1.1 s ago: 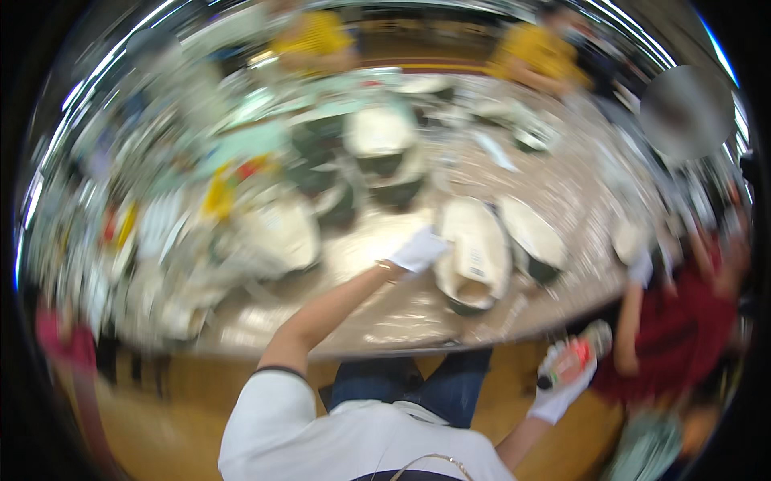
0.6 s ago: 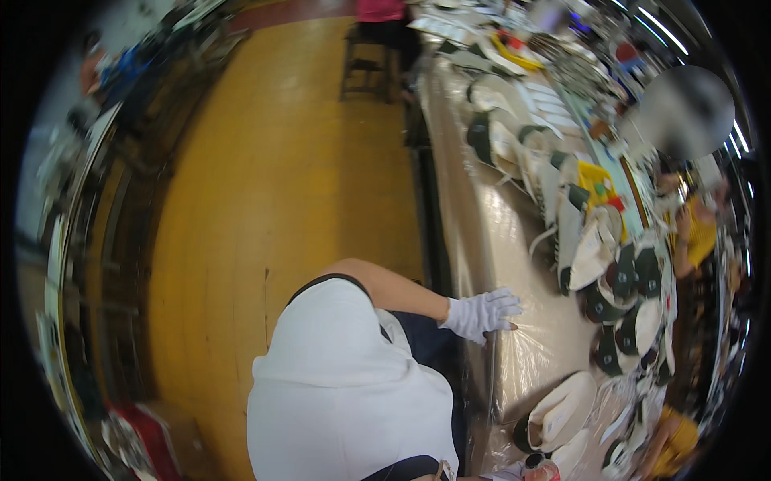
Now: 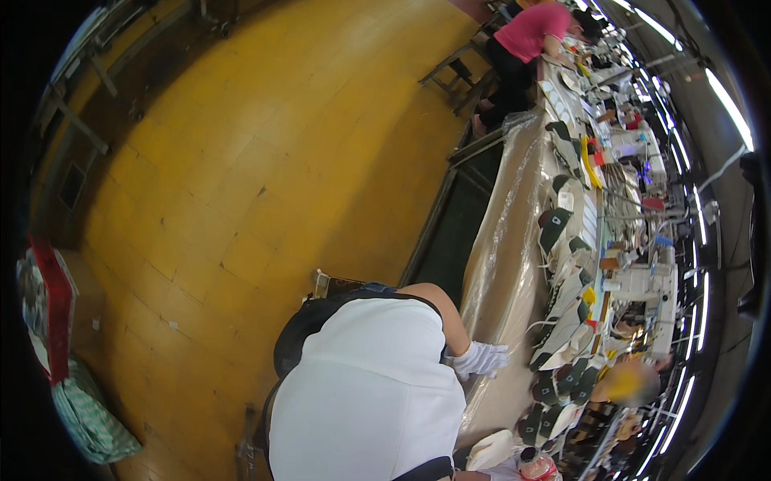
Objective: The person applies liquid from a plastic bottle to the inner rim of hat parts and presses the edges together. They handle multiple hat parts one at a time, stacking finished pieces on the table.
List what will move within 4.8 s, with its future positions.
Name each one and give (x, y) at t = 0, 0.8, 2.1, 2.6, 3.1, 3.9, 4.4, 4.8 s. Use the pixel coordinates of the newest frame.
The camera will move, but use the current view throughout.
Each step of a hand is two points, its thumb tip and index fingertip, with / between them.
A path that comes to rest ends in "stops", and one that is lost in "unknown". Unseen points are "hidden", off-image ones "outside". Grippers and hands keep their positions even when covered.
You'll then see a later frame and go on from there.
clear plastic bottle with red label: (537, 467) (566, 440) (379, 445) (329, 457) (328, 457) (442, 457) (460, 438) (467, 438)
left hand: (460, 379)/(493, 378) (478, 405)/(481, 402) (470, 354)/(488, 365) (484, 349)/(492, 366) (477, 366)/(498, 383) (456, 456)/(453, 454) (459, 455)/(456, 455) (468, 453)/(464, 449)
right hand: (583, 438)/(582, 425) (559, 427)/(550, 416) (376, 462)/(383, 453) (322, 472)/(331, 465) (322, 471)/(331, 463) (428, 460)/(437, 466) (437, 447)/(445, 456) (441, 442)/(455, 456)

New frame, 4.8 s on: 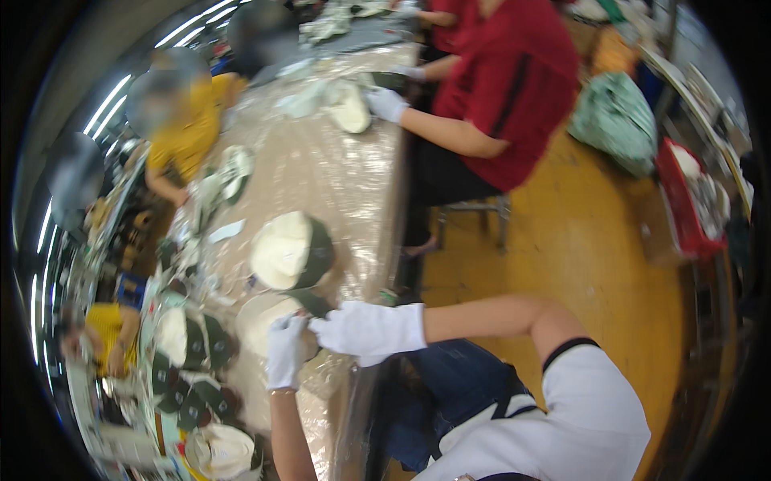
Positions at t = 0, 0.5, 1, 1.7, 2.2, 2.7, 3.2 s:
clear plastic bottle with red label: (324, 369) (330, 371) (349, 413) (396, 363) (391, 335) (328, 261) (322, 302)
green and cream fabric hat part: (275, 321) (275, 323) (282, 368) (315, 382) (316, 385) (322, 380) (332, 383)
left hand: (299, 317)/(306, 323) (304, 319)/(298, 306) (315, 367)/(317, 365) (359, 361)/(357, 342) (346, 360)/(349, 353) (347, 346)/(350, 338) (356, 349)/(358, 339)
right hand: (357, 355)/(331, 337) (352, 350)/(324, 336) (373, 388)/(351, 382) (406, 354)/(375, 343) (401, 334)/(367, 322) (346, 304)/(318, 270) (337, 324)/(325, 318)

